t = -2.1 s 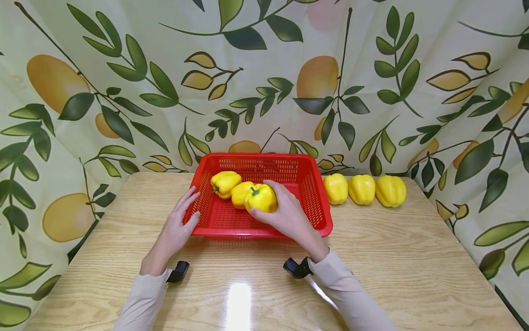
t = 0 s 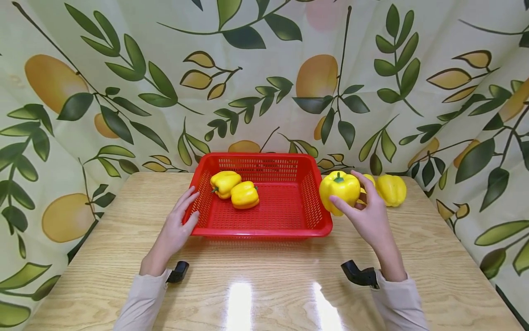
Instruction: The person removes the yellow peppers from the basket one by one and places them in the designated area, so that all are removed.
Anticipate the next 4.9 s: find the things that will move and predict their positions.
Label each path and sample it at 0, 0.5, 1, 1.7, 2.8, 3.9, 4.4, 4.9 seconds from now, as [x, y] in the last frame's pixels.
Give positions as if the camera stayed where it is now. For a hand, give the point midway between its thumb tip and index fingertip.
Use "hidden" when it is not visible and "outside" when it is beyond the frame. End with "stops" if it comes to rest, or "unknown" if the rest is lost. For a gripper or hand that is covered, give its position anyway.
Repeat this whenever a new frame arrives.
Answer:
yellow bell pepper: [340, 192] [351, 194] [368, 196] [380, 201] [397, 211] [404, 218] stops
right hand: [346, 185] [357, 186] [376, 187] [390, 191] [404, 200] [414, 209] stops

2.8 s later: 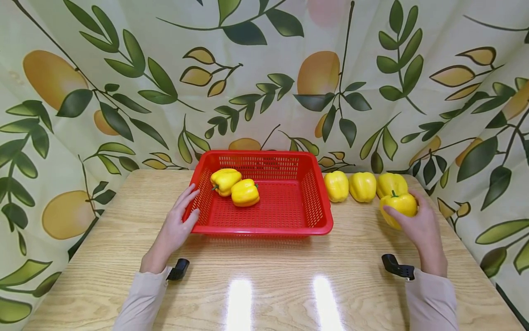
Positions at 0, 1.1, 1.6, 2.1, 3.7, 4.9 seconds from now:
yellow bell pepper: [398, 210] [405, 217] stops
right hand: [405, 198] [415, 208] [417, 208] [419, 209] [399, 193] [361, 191]

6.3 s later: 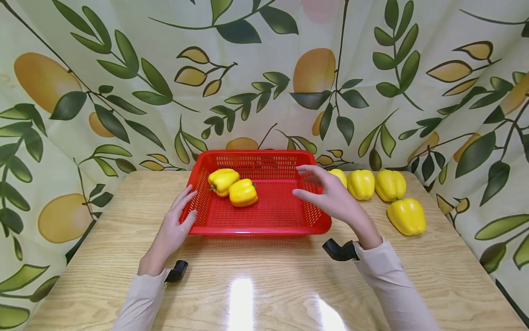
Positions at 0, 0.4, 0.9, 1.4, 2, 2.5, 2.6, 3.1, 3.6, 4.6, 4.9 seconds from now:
right hand: [299, 181] [288, 176] [274, 168] [261, 166] [251, 173] [246, 179] [246, 181] [244, 190] [246, 191] [247, 194] [248, 197]

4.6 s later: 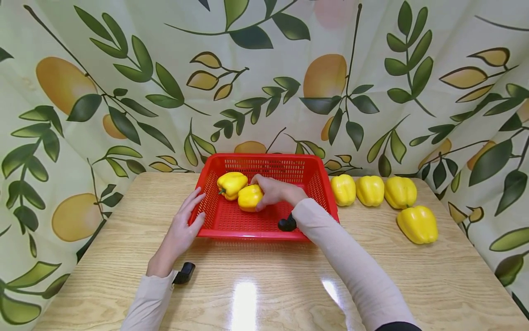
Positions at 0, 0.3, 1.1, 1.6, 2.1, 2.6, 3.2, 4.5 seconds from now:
yellow bell pepper: [251, 198] [253, 200] [268, 199] [266, 201] [266, 201] [267, 190] [272, 182] [288, 173]
right hand: [255, 197] [256, 201] [266, 201] [264, 204] [262, 202] [263, 191] [269, 183] [285, 176]

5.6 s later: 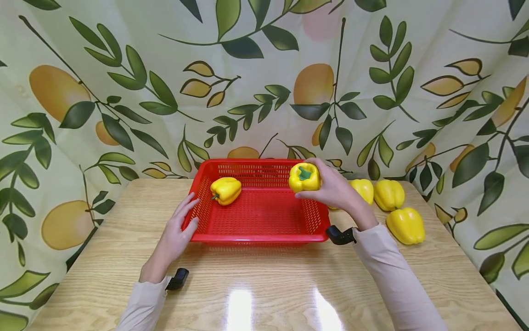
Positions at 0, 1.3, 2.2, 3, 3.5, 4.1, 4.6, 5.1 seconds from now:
yellow bell pepper: [304, 179] [329, 190] [340, 197] [352, 205] [359, 209] [365, 212] [369, 217] [368, 221]
right hand: [303, 180] [327, 188] [340, 193] [354, 202] [361, 205] [367, 207] [372, 211] [371, 215]

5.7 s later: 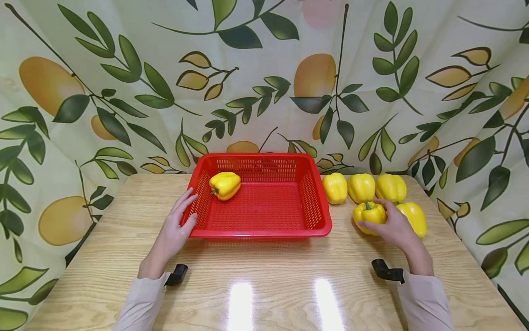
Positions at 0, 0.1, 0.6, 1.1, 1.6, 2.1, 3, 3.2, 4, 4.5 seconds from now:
right hand: [374, 212] [374, 212] [376, 211] [375, 211] [371, 210] [373, 210] [373, 207] [372, 205] [362, 202] [351, 203]

